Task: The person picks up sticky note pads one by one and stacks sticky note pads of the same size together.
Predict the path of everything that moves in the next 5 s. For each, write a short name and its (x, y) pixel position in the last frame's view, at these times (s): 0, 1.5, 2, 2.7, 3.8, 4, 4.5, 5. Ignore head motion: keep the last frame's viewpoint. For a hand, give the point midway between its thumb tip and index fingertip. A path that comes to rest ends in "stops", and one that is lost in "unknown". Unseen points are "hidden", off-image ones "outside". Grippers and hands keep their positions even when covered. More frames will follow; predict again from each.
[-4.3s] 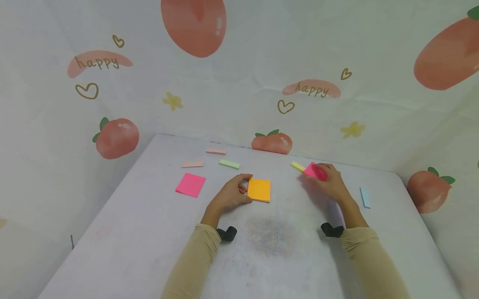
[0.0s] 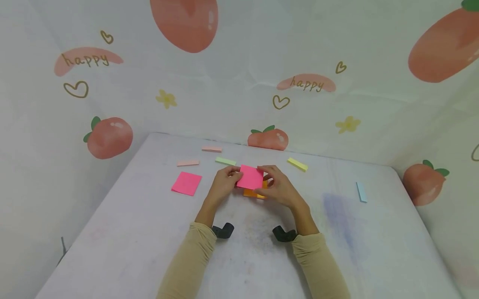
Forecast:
pink square sticky note pad: (250, 178) (254, 184) (251, 179) (253, 176) (254, 179) (255, 181) (255, 182) (255, 186)

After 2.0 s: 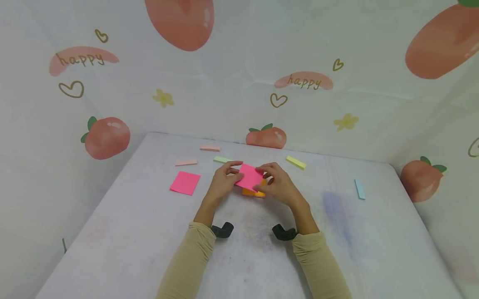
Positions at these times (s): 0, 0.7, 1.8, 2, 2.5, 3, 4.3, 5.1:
left hand: (241, 169) (240, 168) (240, 168) (241, 171) (242, 172) (244, 178) (245, 180) (251, 174)

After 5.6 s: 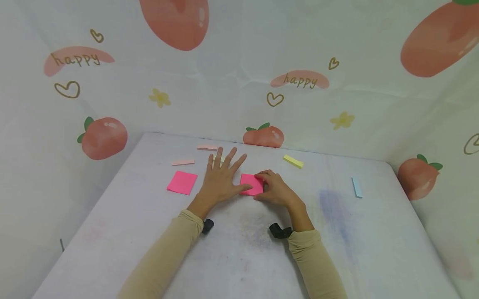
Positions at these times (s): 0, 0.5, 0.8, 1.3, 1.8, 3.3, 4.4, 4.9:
pink square sticky note pad: (182, 183) (182, 183) (182, 183) (182, 183) (182, 183) (181, 184) (185, 181) (194, 174)
left hand: (246, 171) (232, 168) (220, 167) unknown

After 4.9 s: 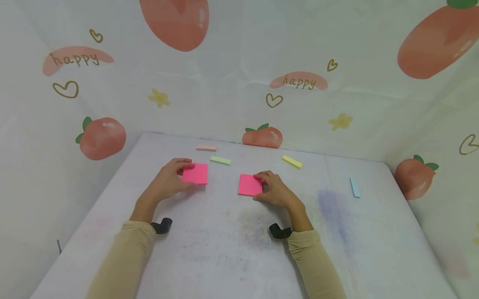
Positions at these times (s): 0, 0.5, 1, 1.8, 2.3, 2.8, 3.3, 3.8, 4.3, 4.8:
pink square sticky note pad: (195, 174) (210, 167) (224, 166) (239, 167) (246, 170) (246, 172) (248, 173) stops
left hand: (191, 175) (207, 170) (221, 169) (237, 170) (244, 172) (244, 174) (246, 176) (244, 171) (238, 169) (240, 169)
right hand: (252, 188) (252, 188) (252, 188) (251, 188) (252, 188) (252, 187) (256, 176) (255, 181) (256, 179) (257, 175)

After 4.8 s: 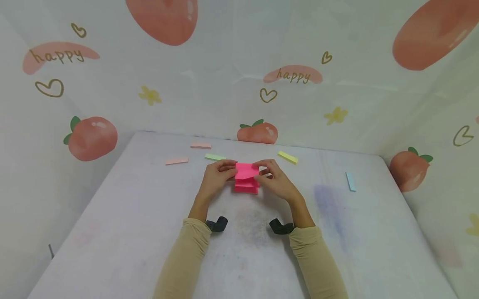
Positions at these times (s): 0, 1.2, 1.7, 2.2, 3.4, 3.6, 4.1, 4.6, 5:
pink square sticky note pad: (247, 172) (248, 174) (246, 177) (247, 180) (246, 182) stops
left hand: (235, 167) (235, 167) (235, 170) (235, 174) (240, 182) (240, 183) (241, 185) (240, 183) (230, 172)
right hand: (252, 172) (251, 174) (249, 180) (247, 185) (248, 185) (248, 186) (248, 186) (247, 184) (249, 172)

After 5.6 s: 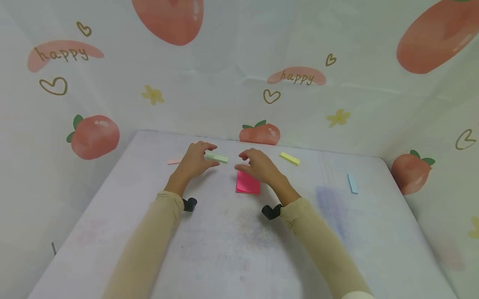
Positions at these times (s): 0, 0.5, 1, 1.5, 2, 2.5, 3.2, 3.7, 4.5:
light green narrow sticky note pad: (217, 157) (217, 157) (217, 158) (217, 159) (219, 160) (226, 155) (243, 152) (249, 157) (250, 161)
left hand: (215, 156) (210, 155) (208, 155) (209, 158) (211, 158) (220, 155) (233, 154) (239, 158) (239, 162)
right hand: (236, 163) (224, 160) (221, 161) (221, 162) (224, 161) (231, 159) (246, 160) (250, 158) (254, 164)

